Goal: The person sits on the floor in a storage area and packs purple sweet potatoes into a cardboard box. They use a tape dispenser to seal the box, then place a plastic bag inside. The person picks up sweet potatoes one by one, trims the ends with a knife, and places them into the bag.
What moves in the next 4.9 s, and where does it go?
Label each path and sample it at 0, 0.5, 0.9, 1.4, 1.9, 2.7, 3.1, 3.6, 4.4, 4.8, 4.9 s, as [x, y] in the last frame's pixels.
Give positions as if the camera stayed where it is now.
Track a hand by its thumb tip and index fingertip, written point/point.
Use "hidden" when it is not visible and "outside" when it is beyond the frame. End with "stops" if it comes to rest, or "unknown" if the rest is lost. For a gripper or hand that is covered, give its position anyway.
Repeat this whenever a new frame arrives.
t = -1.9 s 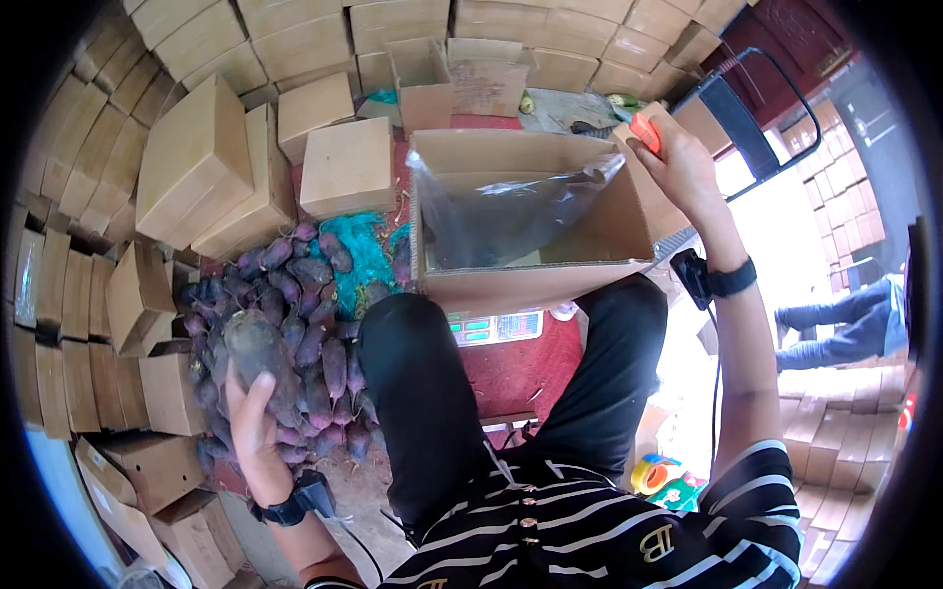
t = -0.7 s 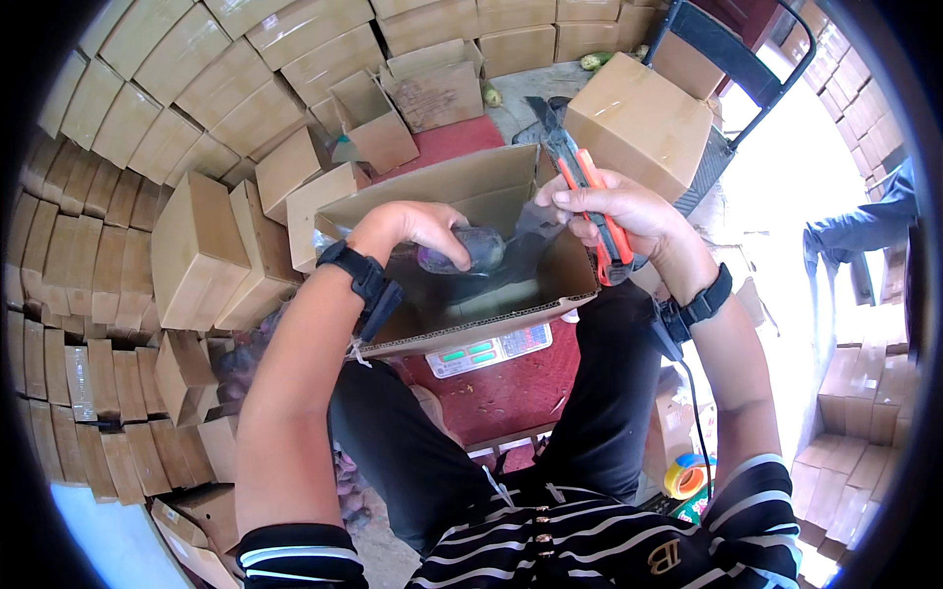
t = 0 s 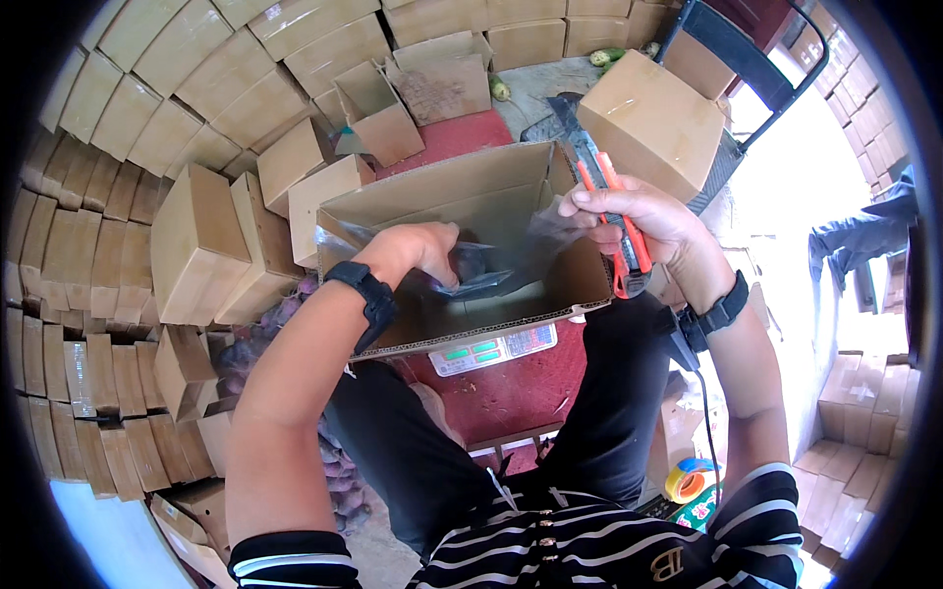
orange utility knife: [604, 194] [614, 171] [617, 127] [564, 177] [572, 176] [648, 195] [621, 208] [407, 355] [293, 422] [332, 264] [484, 111]
clear plastic bag: [501, 253] [463, 253] [453, 246] [445, 252] [405, 280] [379, 294] stops
purple sweet potato: [466, 261] [443, 276] hidden hidden hidden hidden hidden hidden hidden hidden hidden
purple sweet potato: hidden hidden hidden hidden hidden [265, 414] [258, 393] [266, 417] [267, 449] [243, 443] [251, 437]
left hand: [451, 288]/[444, 253] [407, 304]/[407, 269] [401, 323]/[409, 301] [396, 328]/[402, 305] [264, 290]/[259, 265] [294, 400]/[271, 396] [260, 398]/[253, 393] [230, 419]/[248, 397] [304, 469]/[250, 424] [244, 460]/[245, 416] [222, 437]/[235, 414]
right hand: [581, 192]/[571, 207] [588, 167]/[570, 174] [570, 117]/[554, 128] [548, 203]/[552, 199] [557, 200]/[561, 196] [625, 210]/[625, 197] [590, 226]/[586, 209] [398, 370]/[385, 347] [304, 419]/[283, 411] [338, 280]/[335, 256] [465, 151]/[477, 130]

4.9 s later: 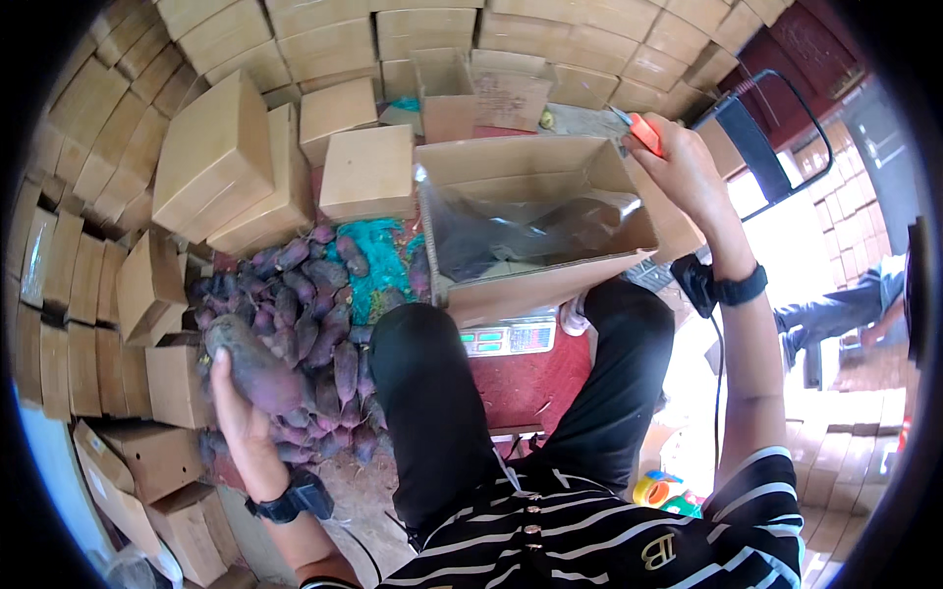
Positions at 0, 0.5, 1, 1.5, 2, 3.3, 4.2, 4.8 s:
orange utility knife: [644, 134] [619, 181] [636, 198] [634, 194] [655, 203] [638, 206] [393, 364] [650, 173]
clear plastic bag: [523, 233] [529, 232] [565, 237] [525, 241] [535, 240] [544, 230] [520, 241] [520, 241]
purple sweet potato: [256, 365] [477, 186] [522, 224] hidden hidden hidden hidden hidden
purple sweet potato: hidden hidden hidden hidden [323, 401] [319, 375] [332, 390] [249, 357]
left hand: [221, 355]/[240, 333] [490, 231]/[475, 156] [533, 241]/[532, 214] [397, 178]/[387, 161] [328, 397]/[315, 386] [348, 392]/[309, 353] [375, 415]/[311, 357] [221, 366]/[235, 334]
right hand: [623, 152]/[629, 142] [613, 198]/[621, 201] [618, 209]/[626, 217] [624, 206]/[621, 203] [635, 203]/[633, 207] [635, 213]/[635, 202] [410, 356]/[402, 344] [632, 189]/[649, 183]

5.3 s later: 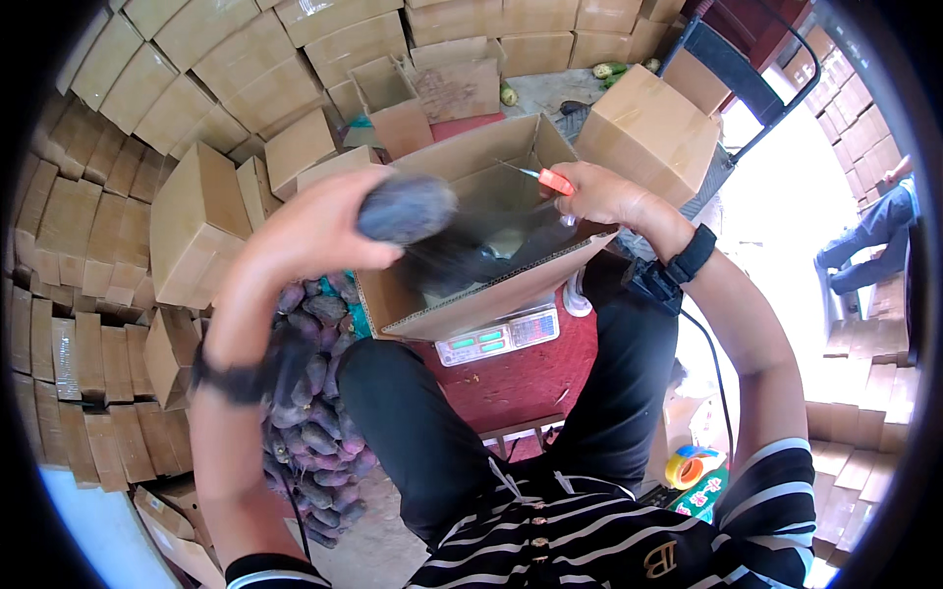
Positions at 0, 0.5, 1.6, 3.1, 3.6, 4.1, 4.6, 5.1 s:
orange utility knife: [556, 181] [567, 182] [604, 183] [691, 11] [684, 145] [675, 188] [654, 182] [374, 370]
purple sweet potato: hidden hidden [305, 382] [621, 29] hidden hidden hidden hidden
purple sweet potato: hidden hidden hidden hidden hidden [357, 423] [350, 419] [297, 400]
left hand: [391, 252]/[393, 189] [487, 228]/[487, 180] [319, 387]/[295, 385] [307, 370]/[296, 350] [367, 432]/[356, 427] [371, 443]/[353, 438] [367, 429]/[355, 430] [320, 417]/[296, 387]
right hand: [559, 207]/[549, 195] [569, 207]/[559, 202] [598, 200]/[588, 196] [671, 17]/[675, 10] [646, 127]/[642, 123] [649, 164]/[646, 158] [629, 169]/[623, 152] [385, 372]/[355, 354]

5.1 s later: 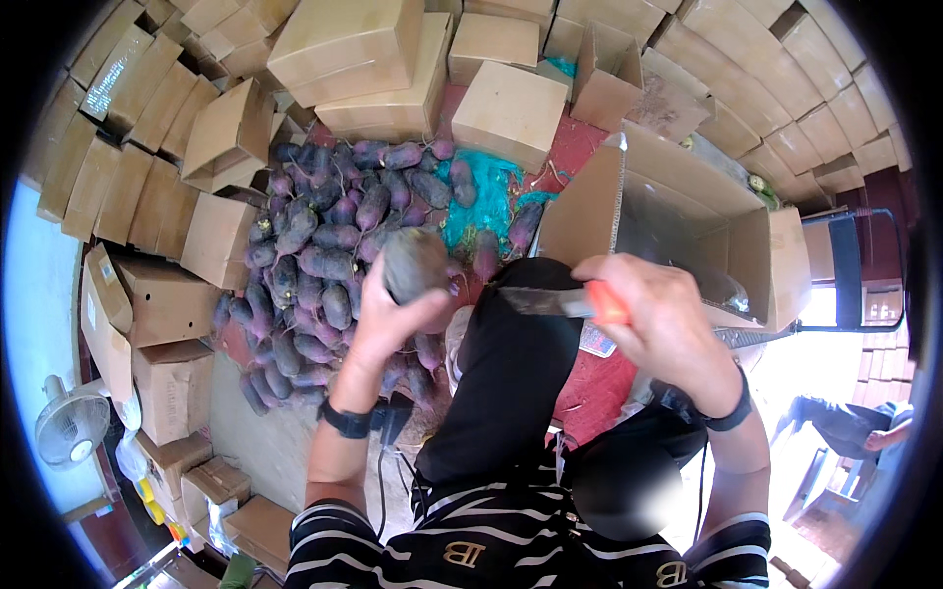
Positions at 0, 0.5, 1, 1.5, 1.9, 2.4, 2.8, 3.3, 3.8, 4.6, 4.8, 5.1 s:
orange utility knife: [598, 302] [569, 322] [638, 219] [731, 260] [749, 263] [758, 277] [763, 282] [770, 286] [766, 289] [640, 275] [633, 276] [617, 265]
clear plastic bag: [670, 250] [670, 250] [670, 250] [670, 250] [680, 266] [679, 255] [660, 255] [683, 269] [681, 250] [764, 283] stops
purple sweet potato: [415, 265] [459, 314] [442, 307] [429, 201] [683, 207] hidden hidden hidden hidden hidden hidden hidden
purple sweet potato: [326, 264] [326, 264] [326, 264] [326, 264] [326, 264] [326, 264] [326, 264] [326, 263] [362, 239] [527, 266] [519, 267] [506, 256]
left hand: [440, 302]/[417, 250] [492, 339]/[451, 276] [467, 361]/[454, 274] [438, 227]/[420, 165] [658, 214]/[676, 185] [672, 147]/[686, 121] [329, 288]/[314, 277] [331, 267]/[331, 249] [350, 251]/[341, 230] [538, 301]/[499, 200] [537, 302]/[496, 201] [525, 286]/[479, 198]
right hand: [603, 310]/[598, 275] [575, 323]/[582, 302] [631, 229]/[643, 209] [727, 279]/[738, 273] [732, 275]/[727, 260] [747, 271]/[740, 263] [753, 273]/[747, 269] [759, 278]/[754, 275] [753, 277]/[749, 275] [650, 270]/[668, 261] [642, 274]/[660, 265] [629, 263]/[644, 254]

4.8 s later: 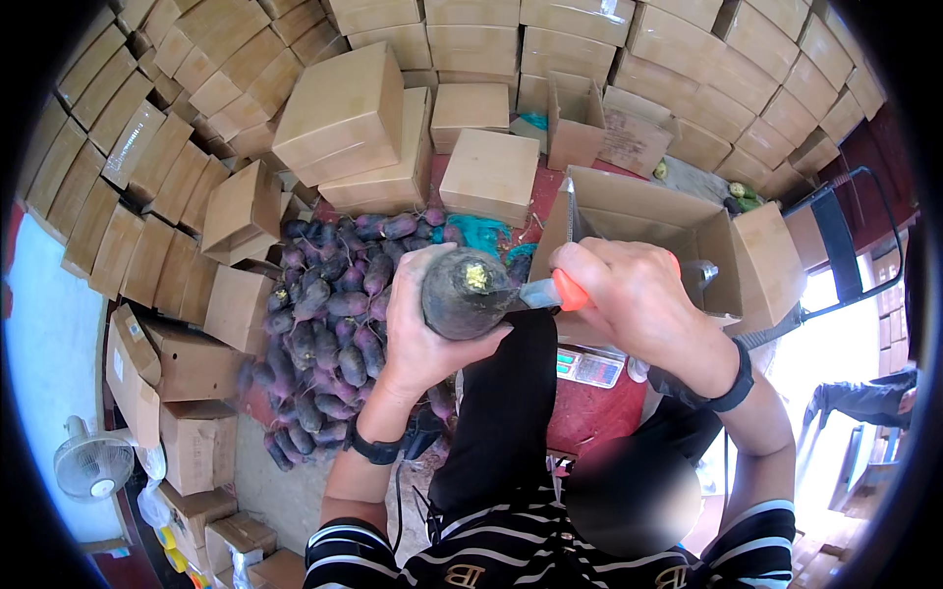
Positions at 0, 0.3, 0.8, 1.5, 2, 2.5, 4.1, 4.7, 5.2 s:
orange utility knife: [566, 290] [556, 285] [563, 209] [703, 252] [727, 269] [739, 276] [739, 277] [727, 273] [721, 269]
clear plastic bag: [697, 272] [697, 272] [697, 272] [641, 284] [662, 283] [622, 277] [627, 276] [613, 268] [654, 287]
purple sweet potato: [466, 293] [458, 287] [470, 313] [662, 230] hidden hidden hidden hidden hidden
purple sweet potato: hidden hidden hidden hidden hidden hidden [407, 317] [487, 256] [657, 235]
left hand: [502, 326]/[454, 251] [492, 316]/[443, 251] [454, 367]/[463, 286] [631, 260]/[630, 210] [646, 244]/[654, 232] [431, 186]/[422, 173] [423, 344]/[407, 296] [509, 299]/[483, 224] [653, 279]/[661, 200]
right hand: [577, 288]/[583, 276] [569, 282]/[574, 272] [572, 217]/[578, 205] [702, 272]/[696, 260] [715, 269]/[703, 261] [725, 270]/[717, 264] [720, 272]/[715, 267] [713, 274]/[709, 269] [708, 276]/[706, 275]

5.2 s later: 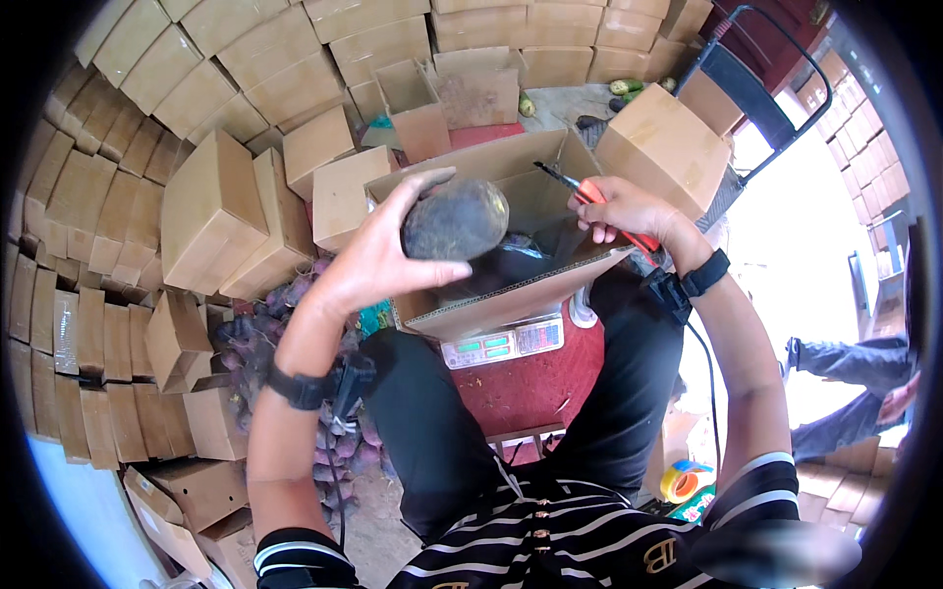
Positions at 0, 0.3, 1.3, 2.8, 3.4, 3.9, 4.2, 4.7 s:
orange utility knife: [594, 197] [516, 230] [455, 163] [589, 201] [614, 207] [630, 205] [629, 208] [601, 204]
clear plastic bag: [523, 253] [464, 262] [464, 262] [473, 260] [458, 266] stops
purple sweet potato: [455, 222] [378, 254] [263, 347] hidden hidden hidden hidden hidden
purple sweet potato: hidden hidden hidden hidden [346, 371] [357, 354] [344, 378] [289, 391]
left hand: [469, 275]/[450, 177] [414, 304]/[364, 215] [280, 378]/[267, 336] [275, 329]/[265, 321] [360, 399]/[354, 402] [335, 364]/[356, 368] [335, 376]/[348, 368] [329, 397]/[284, 371]
right hand: [579, 213]/[579, 212] [520, 235]/[505, 209] [469, 172]/[468, 156] [589, 214]/[588, 206] [616, 212]/[613, 197] [631, 217]/[629, 199] [634, 218]/[629, 194] [612, 212]/[608, 200]

